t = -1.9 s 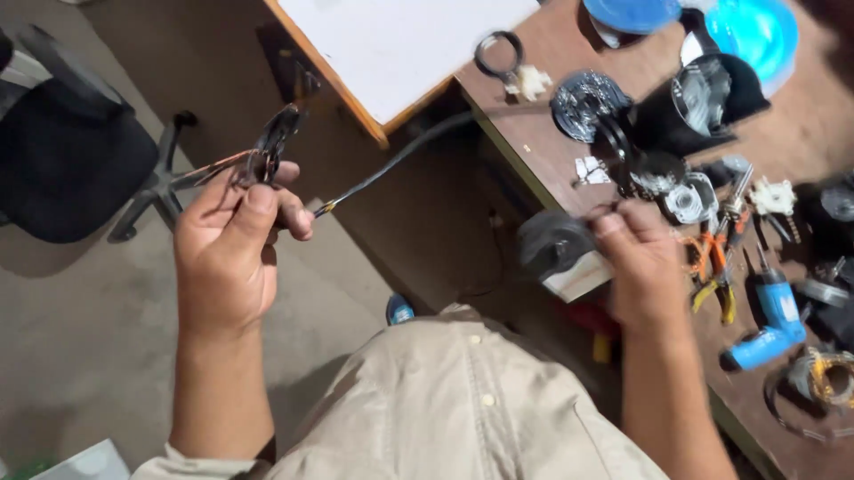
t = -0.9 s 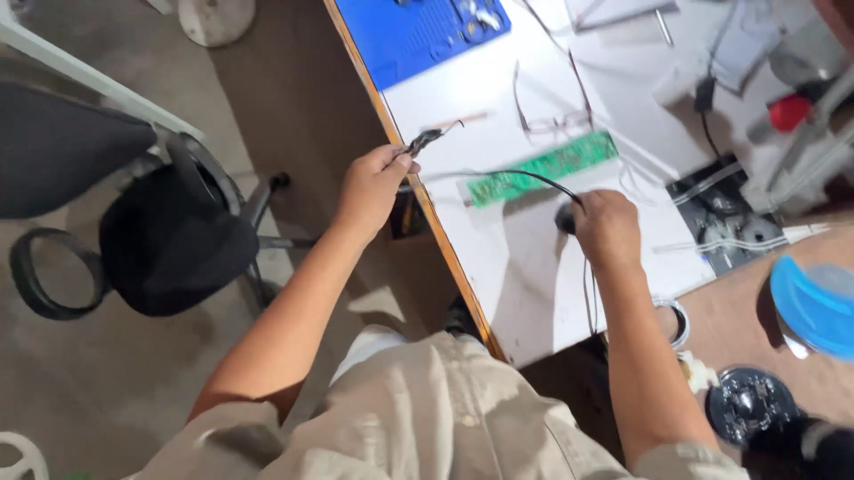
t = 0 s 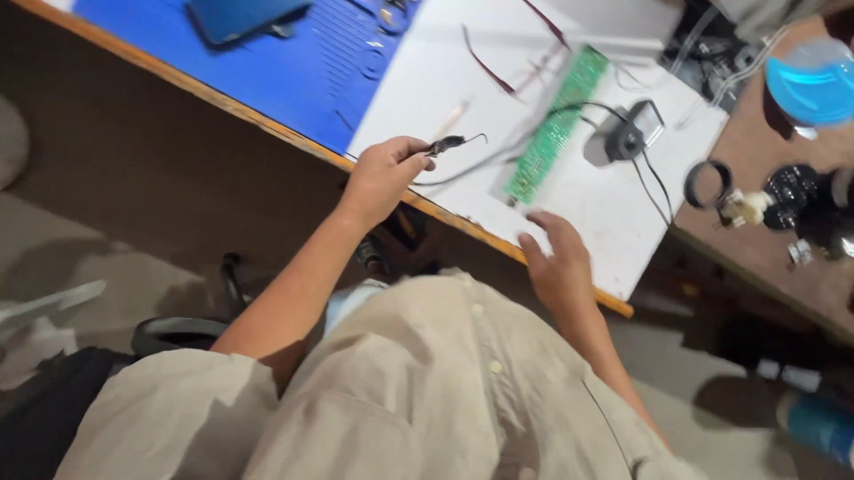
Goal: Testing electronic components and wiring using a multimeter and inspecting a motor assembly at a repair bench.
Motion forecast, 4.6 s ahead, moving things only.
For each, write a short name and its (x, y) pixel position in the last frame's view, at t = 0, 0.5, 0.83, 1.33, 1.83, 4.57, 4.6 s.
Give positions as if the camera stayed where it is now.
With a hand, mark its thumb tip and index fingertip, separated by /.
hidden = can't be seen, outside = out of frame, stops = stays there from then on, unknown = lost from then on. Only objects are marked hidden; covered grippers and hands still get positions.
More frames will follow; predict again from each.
black power cord with connector base and loose wire ends: (514, 144) (504, 165) (462, 159) (395, 125) hidden hidden hidden
left hand: (426, 159)/(431, 149) (381, 120)/(383, 118) (367, 121)/(361, 114) outside/(17, 101) outside outside outside
right hand: (521, 232)/(531, 213) (469, 239)/(474, 222) (474, 260)/(475, 249) (212, 108)/(224, 99) outside outside outside

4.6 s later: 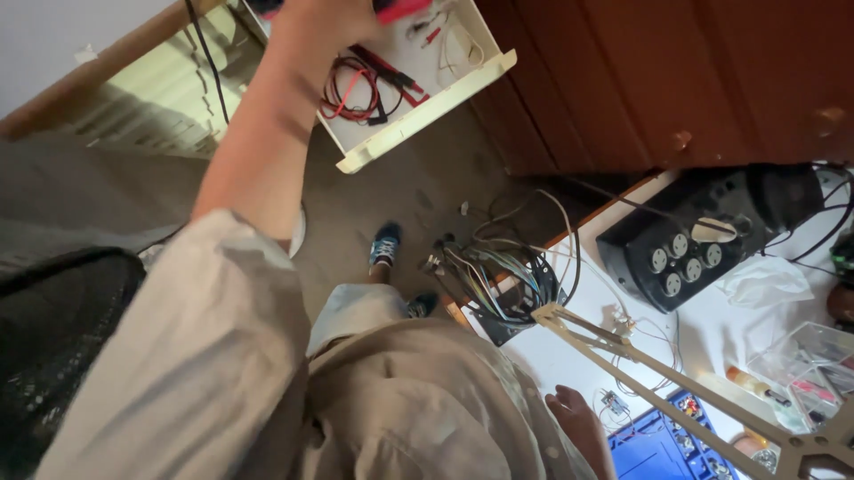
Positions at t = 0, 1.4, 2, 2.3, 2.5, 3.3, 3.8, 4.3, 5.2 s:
red digital multimeter: (398, 8) (579, 433) (598, 439) (592, 460) stops
red test probe with lead: (394, 76) (393, 76) (335, 101) (468, 219) (723, 445) (436, 217) (398, 72) (486, 105) outside
black test probe with lead: (387, 73) (386, 72) hidden hidden hidden (453, 206) (473, 165) (489, 131) outside
cream plastic drawer: (407, 80) (407, 80) (407, 80) (407, 80) (407, 80) (407, 80) (354, 16) hidden hidden
left hand: (359, 41)/(343, 17) (359, 66)/(363, 46) outside unknown
right hand: (550, 395)/(558, 389) (569, 450)/(587, 435) (583, 443)/(623, 445) (553, 423)/(588, 349) (480, 429)/(567, 289) (611, 449)/(553, 421) (565, 474)/(555, 454) (501, 446)/(508, 425) outside

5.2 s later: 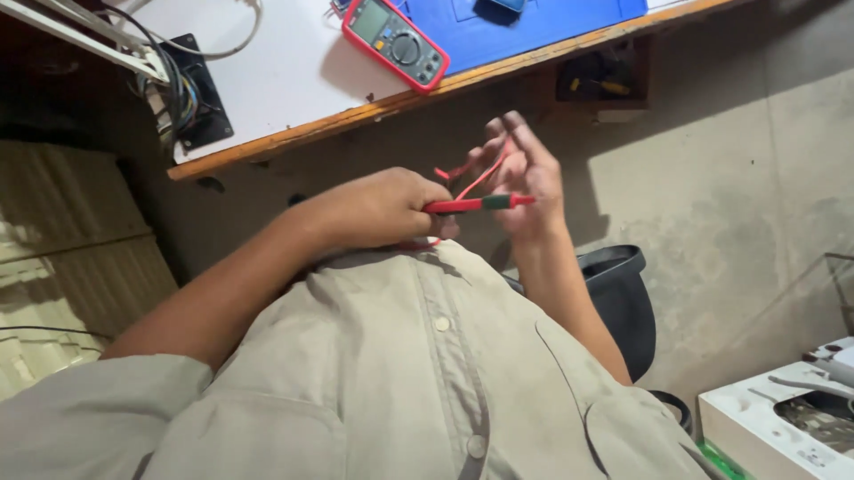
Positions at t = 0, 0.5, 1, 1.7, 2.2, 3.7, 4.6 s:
red test probe with lead: (478, 204) (371, 185) (321, 165) (310, 40) (303, 22) (292, 63) (292, 60)
black test probe with lead: (447, 217) (371, 193) (330, 172) (312, 66) (304, 48) (299, 80) (298, 76)
left hand: (437, 226)/(428, 236) (357, 211)/(349, 222) (316, 188)/(315, 198) (324, 65)/(319, 83) (316, 64)/(316, 77) (317, 80)/(320, 96) (309, 81)/(304, 93)
right hand: (521, 119)/(517, 113) (553, 114)/(544, 110) (478, 108)/(481, 110) (458, 100)/(461, 102) (428, 110)/(428, 107) (439, 79)/(458, 82) (456, 84)/(449, 77)

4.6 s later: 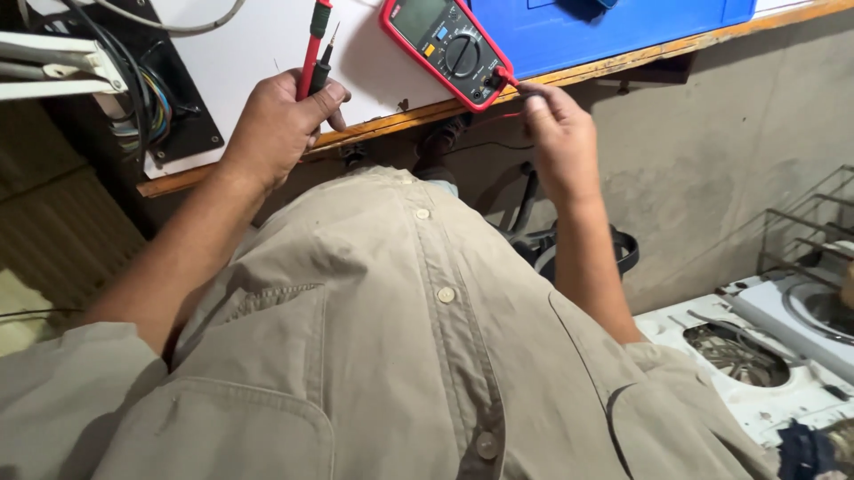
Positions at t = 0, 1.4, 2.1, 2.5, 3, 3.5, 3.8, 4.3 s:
red test probe with lead: (314, 47) (302, 46) (288, 55) (293, 54) (302, 68) (328, 143) (336, 167) (353, 200)
black test probe with lead: (322, 72) (315, 69) (299, 74) (305, 72) (318, 88) (350, 158) (358, 182) (371, 217)
left hand: (341, 87)/(334, 103) (332, 84)/(330, 98) (321, 88)/(319, 107) (326, 86)/(324, 102) (343, 98)/(344, 114) (368, 158)/(376, 162) (380, 181)/(387, 182) (388, 219)/(394, 219)
right hand: (525, 102)/(515, 85) (493, 86)/(498, 85) (460, 50)/(468, 42) (459, 50)/(472, 47) (458, 54)/(474, 51) (453, 58)/(464, 44) (450, 93)/(455, 21) (455, 86)/(429, 38)

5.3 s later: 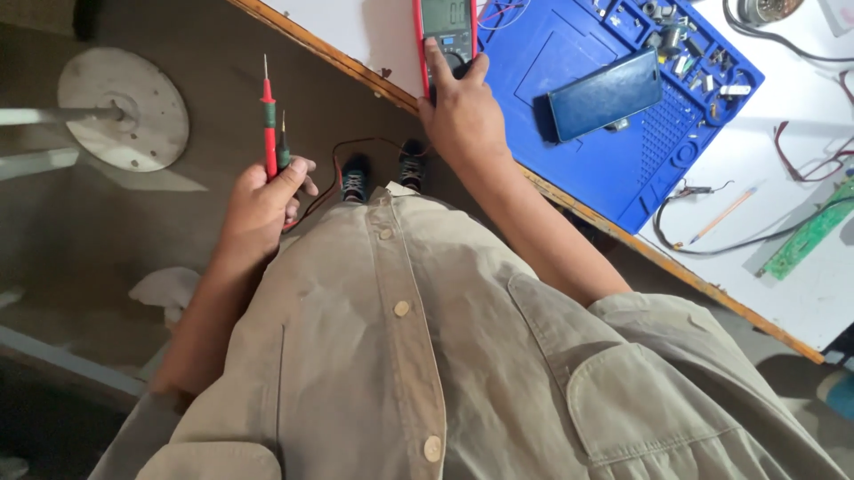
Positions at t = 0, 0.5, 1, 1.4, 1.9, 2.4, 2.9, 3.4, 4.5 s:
black power cord with connector base and loose wire ends: (761, 240) (761, 240) (761, 240) (761, 240) (761, 240) (757, 252) (775, 240) (788, 249) (790, 255)
red digital multimeter: (447, 40) (448, 42) (552, 213) (634, 223) (639, 185) (642, 194) stops
red test probe with lead: (270, 131) (259, 165) (350, 174) (454, 214) (540, 235) (622, 194) (681, 185) (679, 201) (674, 205)
black test probe with lead: (283, 155) (276, 194) (354, 198) (451, 236) (537, 255) (609, 216) (679, 197) (680, 210) (675, 215)
left hand: (300, 163)/(312, 172) (293, 198)/(303, 199) (375, 210)/(378, 214) (462, 247)/(461, 249) (553, 263)/(547, 258) (632, 228)/(625, 232) (679, 213)/(661, 220) (681, 224)/(670, 230) (675, 229)/(670, 234)
right hand: (421, 102)/(435, 41) (421, 109)/(454, 34) (512, 246)/(572, 203) (588, 233)/(647, 202) (635, 207)/(652, 189) (659, 205)/(656, 212) (670, 221)/(663, 230) (683, 247)/(679, 253) (694, 235)/(688, 238)

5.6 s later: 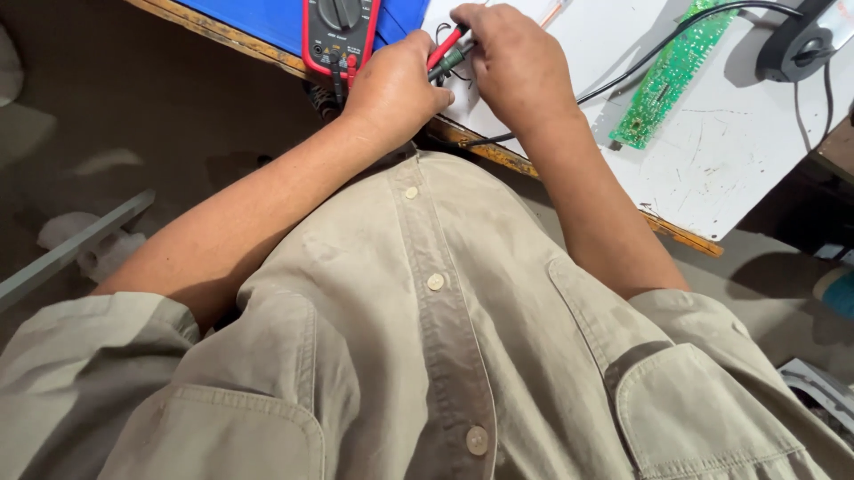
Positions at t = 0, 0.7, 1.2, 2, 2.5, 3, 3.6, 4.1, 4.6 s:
black power cord with connector base and loose wire ends: (607, 87) (630, 79) (617, 96) (610, 94) (608, 102) (606, 108) (606, 104) (602, 129) (599, 123)
red test probe with lead: (447, 44) (456, 10) (536, 95) (489, 112) (484, 128) (491, 135) (540, 77) (500, 94) (492, 95)
black test probe with lead: (450, 61) (459, 43) (446, 32) (459, 42) (456, 36) (454, 46) (427, 37) (428, 44) (421, 44)
left hand: (445, 99)/(426, 78) (444, 80)/(454, 47) (442, 56)/(449, 56) (464, 94)/(445, 86) (451, 81)/(447, 82) (447, 93)/(443, 93) (437, 77)/(439, 77) (433, 72)/(439, 74) (417, 64)/(406, 77)
right hand: (481, 47)/(465, 13) outside/(571, 0) (521, 60)/(531, 46) (464, 94)/(474, 82) (465, 101)/(481, 90) (467, 106)/(483, 94) (523, 52)/(518, 12) (467, 83)/(459, 69) (461, 85)/(452, 72)

